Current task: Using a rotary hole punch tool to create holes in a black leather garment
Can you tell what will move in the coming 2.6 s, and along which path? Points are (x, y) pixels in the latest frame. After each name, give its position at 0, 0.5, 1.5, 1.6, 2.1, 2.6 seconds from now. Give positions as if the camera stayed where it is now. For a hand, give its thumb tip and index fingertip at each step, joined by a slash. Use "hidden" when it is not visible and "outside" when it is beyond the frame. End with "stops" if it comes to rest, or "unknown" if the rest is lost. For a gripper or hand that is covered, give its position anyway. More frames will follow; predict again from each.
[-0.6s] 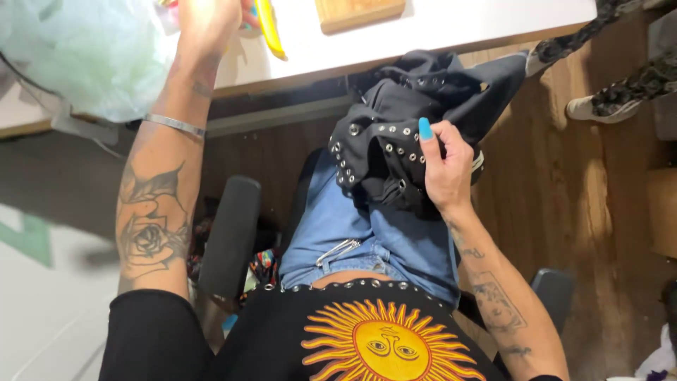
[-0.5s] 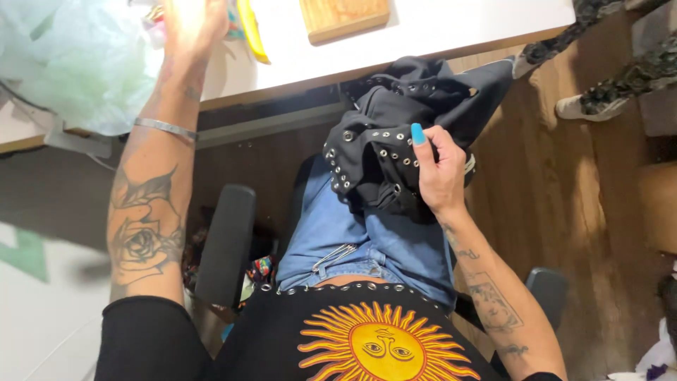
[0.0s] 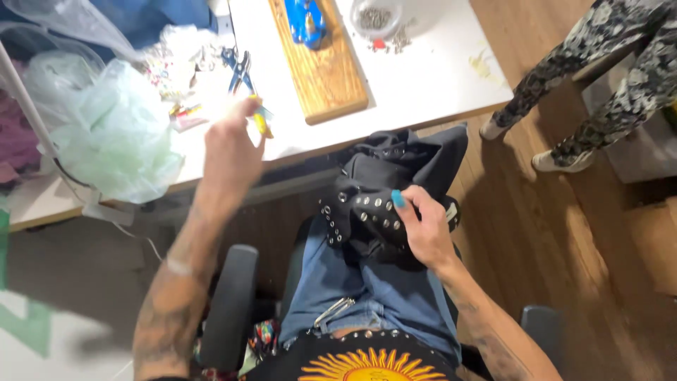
black garment with metal eyelets: (391, 196) (357, 279) (376, 234) (387, 222) (383, 214) (369, 221)
left hand: (270, 129)/(260, 98) (324, 268)/(336, 254) (263, 190)/(259, 200) (261, 218)/(257, 190) (313, 232)/(314, 231) (297, 231)/(297, 224)
right hand: (398, 197)/(401, 213) (420, 262)/(405, 237) (577, 215)/(595, 218) (623, 196)/(667, 198) (439, 246)/(449, 234) (384, 324)/(398, 319)

